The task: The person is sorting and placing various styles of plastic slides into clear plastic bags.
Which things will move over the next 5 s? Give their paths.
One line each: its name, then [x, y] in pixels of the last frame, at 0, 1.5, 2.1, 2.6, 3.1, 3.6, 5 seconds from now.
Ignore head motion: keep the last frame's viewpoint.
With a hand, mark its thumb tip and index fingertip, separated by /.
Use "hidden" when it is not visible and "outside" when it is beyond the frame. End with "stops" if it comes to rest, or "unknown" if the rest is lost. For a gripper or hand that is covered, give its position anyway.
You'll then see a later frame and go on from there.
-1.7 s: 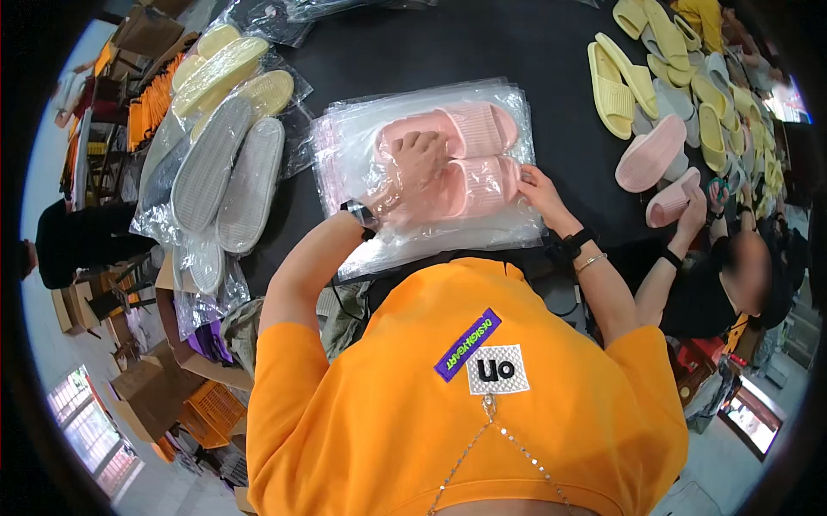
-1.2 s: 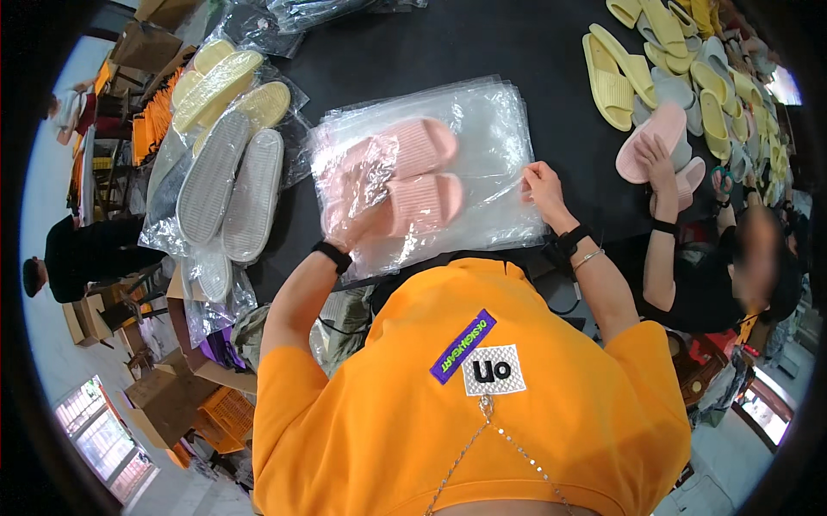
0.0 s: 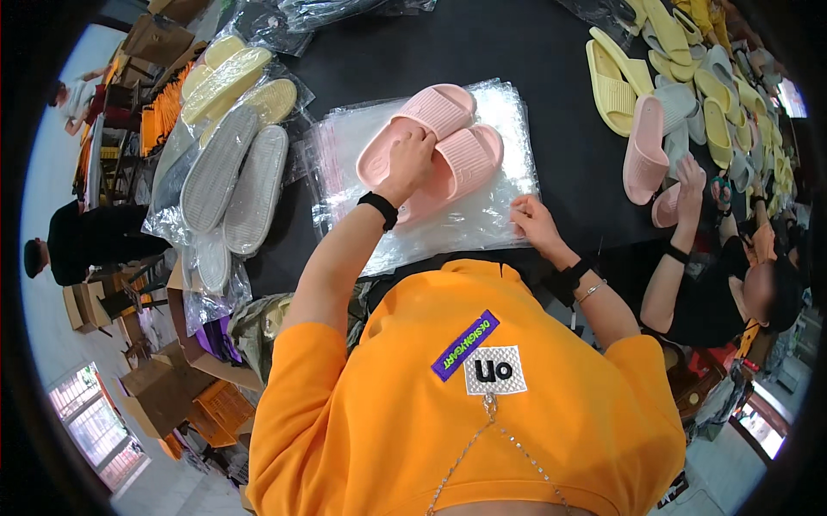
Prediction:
pair of pink slides: [433, 152] [431, 181] [459, 181] [663, 46] [669, 69] stops
pair of light gray slides: [238, 178] [238, 178] [238, 178] [238, 178] [221, 184] [235, 176] [399, 207]
clear plastic bag: [426, 181] [428, 164] [428, 164] [428, 164] [428, 164] [428, 164] hidden
clear plastic bag: [234, 182] [234, 182] [234, 182] [234, 182] [217, 191] [232, 184] [405, 205]
left hand: [427, 153]/[431, 140] [423, 183]/[426, 171] [441, 189]/[453, 177] [409, 182]/[410, 174] [254, 202]/[233, 202] [220, 206]/[216, 209] [372, 205]/[378, 182]
right hand: [512, 213]/[513, 203] [522, 223]/[525, 193] [511, 190]/[508, 169] [675, 112]/[699, 110] [516, 200]/[514, 177] [512, 198]/[507, 183] [503, 180]/[499, 180]

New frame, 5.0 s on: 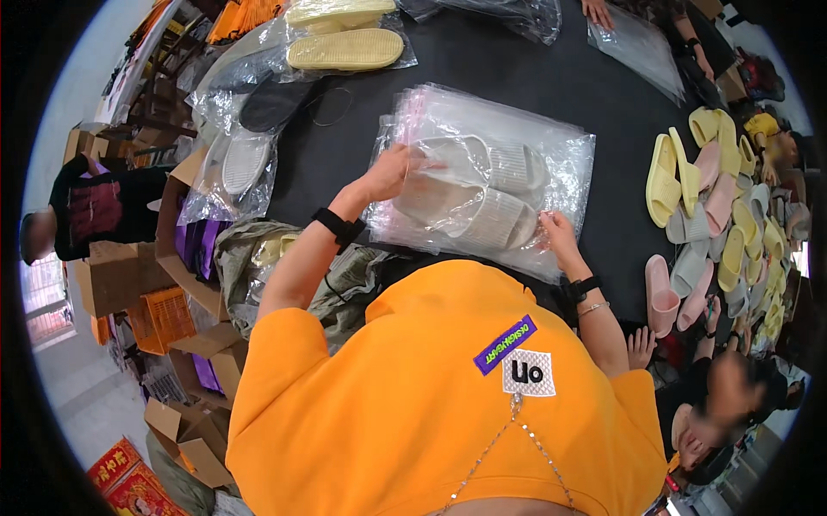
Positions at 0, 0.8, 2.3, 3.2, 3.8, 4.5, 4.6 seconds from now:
pair of light gray slides: [468, 192] [476, 191] [483, 157] [481, 144] [502, 137] [451, 182] [448, 178]
clear plastic bag: [468, 193] [481, 192] [482, 193] [497, 200] [498, 196] [503, 179] [503, 179]
left hand: [424, 183]/[438, 165] [471, 192]/[484, 159] [470, 157]/[477, 147] [472, 143]/[483, 133] [495, 140]/[506, 135] [437, 183]/[455, 174] [431, 181]/[449, 170]
right hand: [541, 216]/[537, 215] [532, 219]/[529, 214] [556, 215]/[550, 220] [551, 256]/[548, 248] [553, 256]/[550, 252] [563, 245]/[557, 241] [563, 246]/[557, 242]

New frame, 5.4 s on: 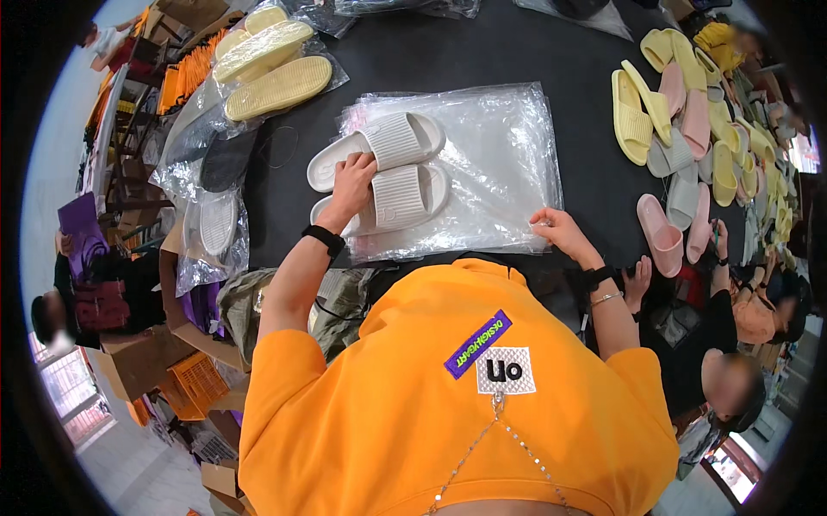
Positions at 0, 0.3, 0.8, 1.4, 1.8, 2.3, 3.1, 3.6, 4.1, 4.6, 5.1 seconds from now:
pair of light gray slides: [380, 174] [382, 160] [409, 186] [409, 187] [406, 185] [400, 189] [400, 187] [424, 170] [474, 182] [534, 185] [719, 99]
left hand: [368, 180]/[379, 164] [375, 171]/[383, 153] [417, 183]/[427, 172] [429, 177]/[434, 169] [432, 177]/[436, 167] [418, 180]/[422, 171] [414, 182]/[421, 172] [422, 173]/[433, 160] [449, 191]/[463, 174] [432, 154]/[424, 131] [431, 158]/[431, 136]
right hand: [536, 229]/[531, 224] [545, 213]/[539, 205] [545, 205]/[549, 188] [529, 195]/[530, 168] [504, 216]/[500, 171] [519, 144]/[510, 119] [517, 213]/[526, 182] [509, 220]/[520, 187] [508, 199]/[508, 172] [562, 193]/[560, 175] [696, 132]/[715, 144]

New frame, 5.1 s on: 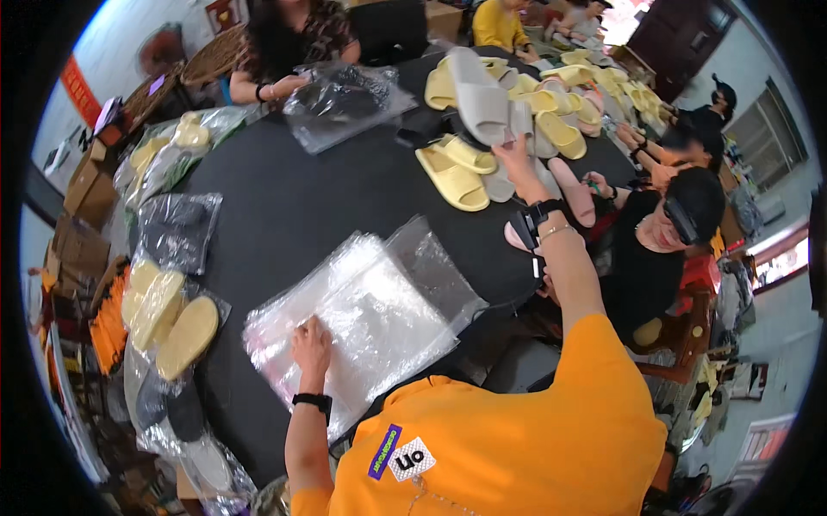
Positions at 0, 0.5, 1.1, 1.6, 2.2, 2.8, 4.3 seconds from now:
pair of light gray slides: [488, 103] [483, 123] stops
clear plastic bag: [388, 310] [379, 318] [346, 338] [347, 334] [330, 340] stops
stack of clear plastic bags: [351, 333] [344, 338] [343, 340] [346, 335] [334, 338] stops
left hand: [325, 335]/[313, 318] [316, 332]/[307, 318] [290, 350]/[260, 344] [286, 339]/[262, 326] [386, 366]/[370, 329] [392, 372]/[389, 350] [199, 478]/[181, 471]
right hand: [494, 146]/[520, 133] [437, 266]/[440, 248] [407, 290]/[404, 257] [401, 299]/[401, 263] [387, 291]/[368, 265] [369, 277]/[351, 252] [378, 351]/[357, 337]

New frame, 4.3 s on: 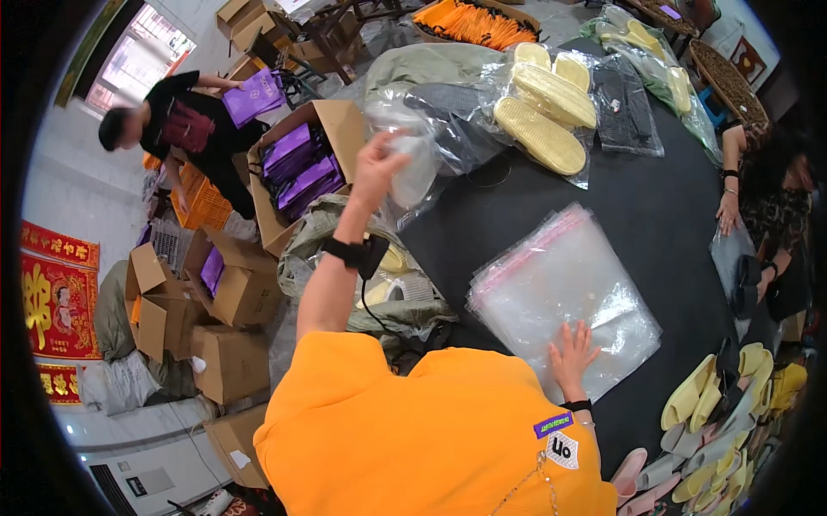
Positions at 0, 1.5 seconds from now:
bagged pair of white slides: [408, 157] [476, 224]
left hand: [407, 155]/[408, 131] [455, 223]/[456, 211]
right hand: [552, 348]/[566, 326] [563, 330]/[570, 316]

